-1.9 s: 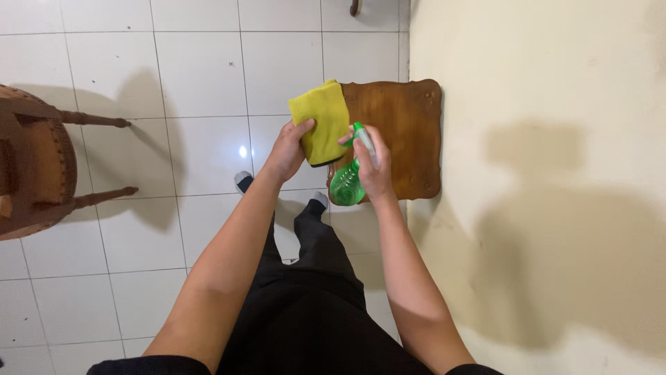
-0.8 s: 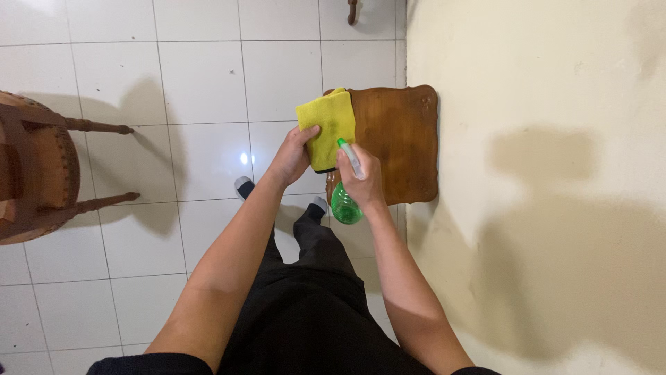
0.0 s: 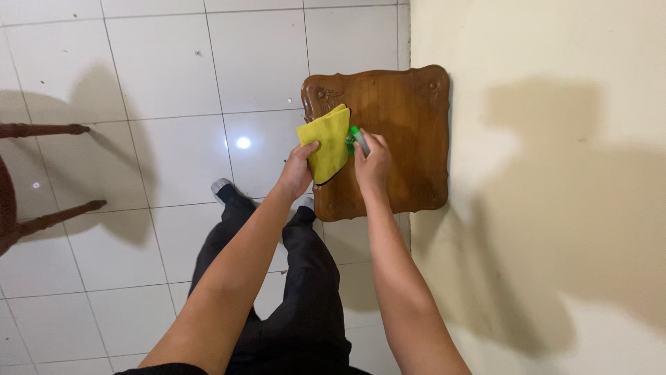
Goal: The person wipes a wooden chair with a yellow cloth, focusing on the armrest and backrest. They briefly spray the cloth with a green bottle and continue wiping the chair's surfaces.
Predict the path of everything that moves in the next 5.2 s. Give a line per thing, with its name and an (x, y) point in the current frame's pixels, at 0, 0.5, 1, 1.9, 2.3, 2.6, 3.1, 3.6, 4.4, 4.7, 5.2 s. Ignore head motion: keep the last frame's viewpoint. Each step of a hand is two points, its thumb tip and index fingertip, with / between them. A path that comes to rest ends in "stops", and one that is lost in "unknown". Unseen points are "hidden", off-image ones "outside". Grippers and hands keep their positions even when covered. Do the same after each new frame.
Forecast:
yellow cloth: (327, 143) (322, 149) (271, 171) outside outside outside outside outside outside outside outside
green spray bottle: (356, 142) (349, 148) (342, 170) (342, 170) hidden hidden hidden hidden hidden hidden hidden
wooden chair with carved backrest and padded seat: (10, 193) (10, 193) (10, 193) (10, 193) (10, 193) outside outside outside outside outside outside
left hand: (316, 142)/(325, 137) (311, 148)/(319, 143) (257, 167)/(275, 160) outside outside outside outside outside outside outside outside
right hand: (358, 144)/(362, 131) (350, 150)/(355, 136) (277, 176)/(283, 156) outside outside outside outside outside outside outside outside

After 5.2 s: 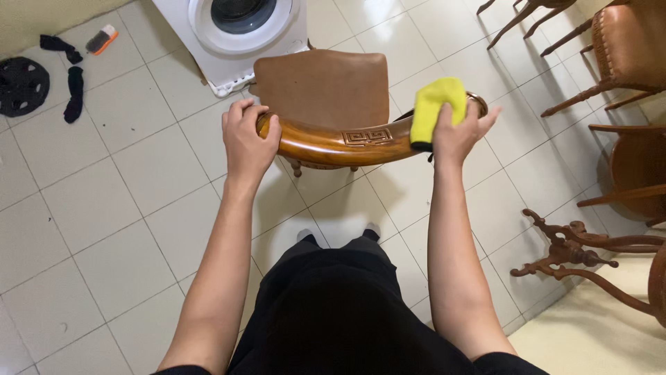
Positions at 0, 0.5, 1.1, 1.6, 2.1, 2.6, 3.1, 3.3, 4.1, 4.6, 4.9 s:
yellow cloth: (435, 109) (447, 107) (481, 91) (510, 59) (543, 14) outside outside outside outside outside outside
wooden chair with carved backrest and padded seat: (333, 121) (341, 119) (372, 108) (403, 75) (437, 37) (449, 12) outside outside outside outside outside
left hand: (274, 120)/(266, 112) (284, 124)/(280, 115) (327, 117)/(323, 106) (364, 76)/(360, 66) (409, 27)/(406, 19) (425, 1)/outside outside outside outside outside outside
right hand: (448, 104)/(468, 98) (454, 106)/(470, 104) (487, 91)/(502, 84) (517, 57)/(530, 52) (551, 11)/(564, 8) outside outside outside outside outside outside

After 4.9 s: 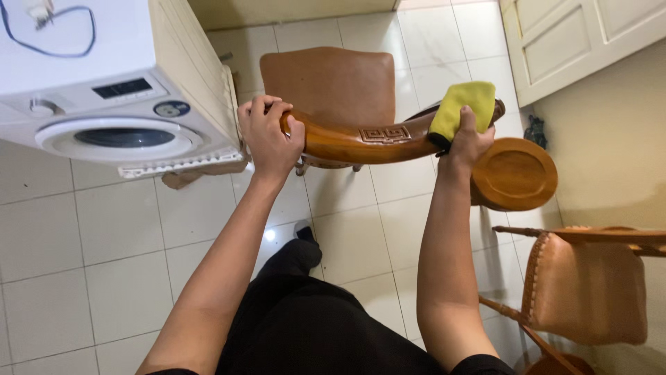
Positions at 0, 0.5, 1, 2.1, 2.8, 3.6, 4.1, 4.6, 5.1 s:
yellow cloth: (461, 109) (462, 20) outside outside outside outside outside outside outside
wooden chair with carved backrest and padded seat: (343, 117) (346, 38) outside outside outside outside stops
left hand: (290, 121)/(290, 112) (301, 8)/(293, 3) outside outside outside outside outside outside outside
right hand: (467, 106)/(477, 104) (469, 14)/(507, 25) outside outside outside outside outside outside outside

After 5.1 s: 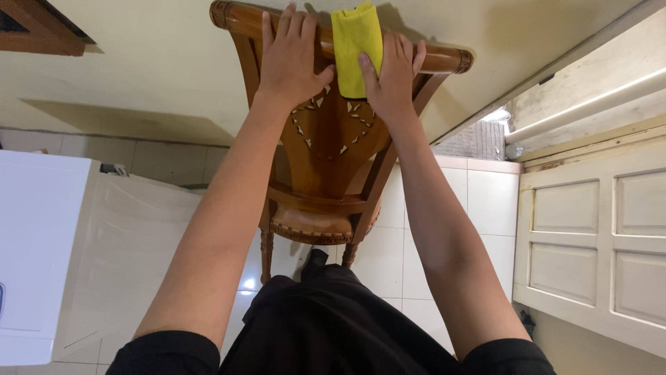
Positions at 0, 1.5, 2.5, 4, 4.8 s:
yellow cloth: (356, 48) (349, 37) (380, 33) (425, 47) (431, 42)
left hand: (327, 64)/(311, 18) (320, 83)/(323, 32) (333, 83)/(330, 29) (387, 79)/(396, 33) (399, 74)/(403, 29)
right hand: (363, 55)/(377, 31) (359, 57)/(359, 20) (388, 57)/(390, 22) (432, 67)/(435, 32) (428, 64)/(427, 30)

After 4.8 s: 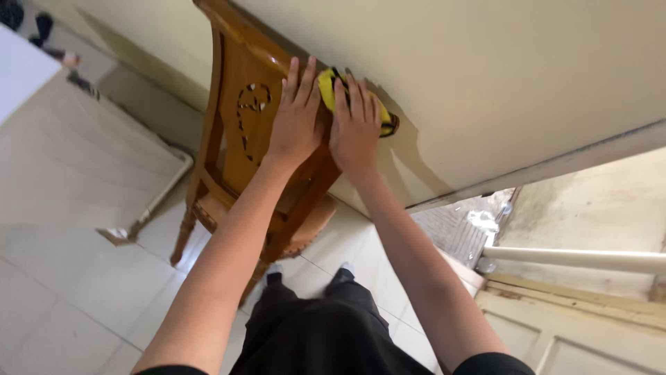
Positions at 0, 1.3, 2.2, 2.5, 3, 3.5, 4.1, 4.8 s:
yellow cloth: (343, 94) (355, 107) (353, 106) (374, 111) (368, 111) (351, 102) stops
left hand: (315, 111)/(322, 71) (302, 128)/(316, 89) (305, 119)/(321, 83) (304, 117)/(324, 81) (303, 116)/(321, 79) (305, 115)/(319, 79) stops
right hand: (338, 113)/(340, 81) (334, 131)/(343, 99) (333, 125)/(344, 96) (361, 124)/(378, 96) (347, 126)/(365, 98) (329, 122)/(340, 91) (342, 113)/(341, 81) (328, 124)/(337, 92)

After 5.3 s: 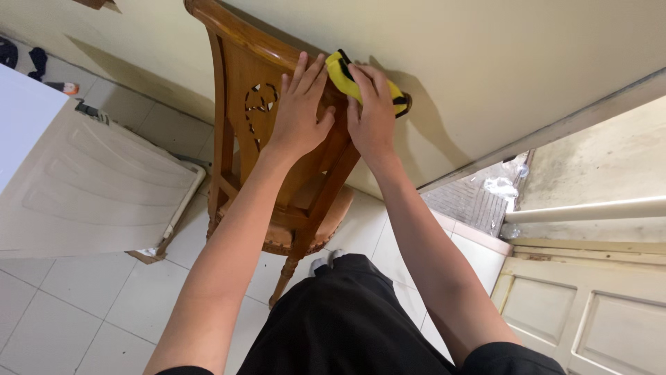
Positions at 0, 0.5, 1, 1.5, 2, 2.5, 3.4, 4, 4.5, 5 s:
yellow cloth: (356, 79) (362, 99) (346, 121) (321, 69) (303, 66) (329, 69) (347, 73) (360, 82) (377, 91) (379, 82)
left hand: (329, 109)/(323, 63) (356, 74)/(343, 70) (332, 111)/(307, 64) (338, 98)/(309, 64) (334, 87)/(312, 54) (347, 100)/(355, 69) (358, 107)/(364, 70) (366, 111)/(381, 76) (385, 118)/(400, 87) (399, 104)/(392, 74)
right hand: (351, 99)/(351, 66) (369, 80)/(385, 26) (365, 106)/(353, 102) (335, 77)/(331, 64) (331, 82)/(332, 63) (365, 69)/(364, 75) (382, 77)/(381, 91) (395, 90)/(382, 81) (409, 90)/(388, 82) (409, 84)/(390, 90)

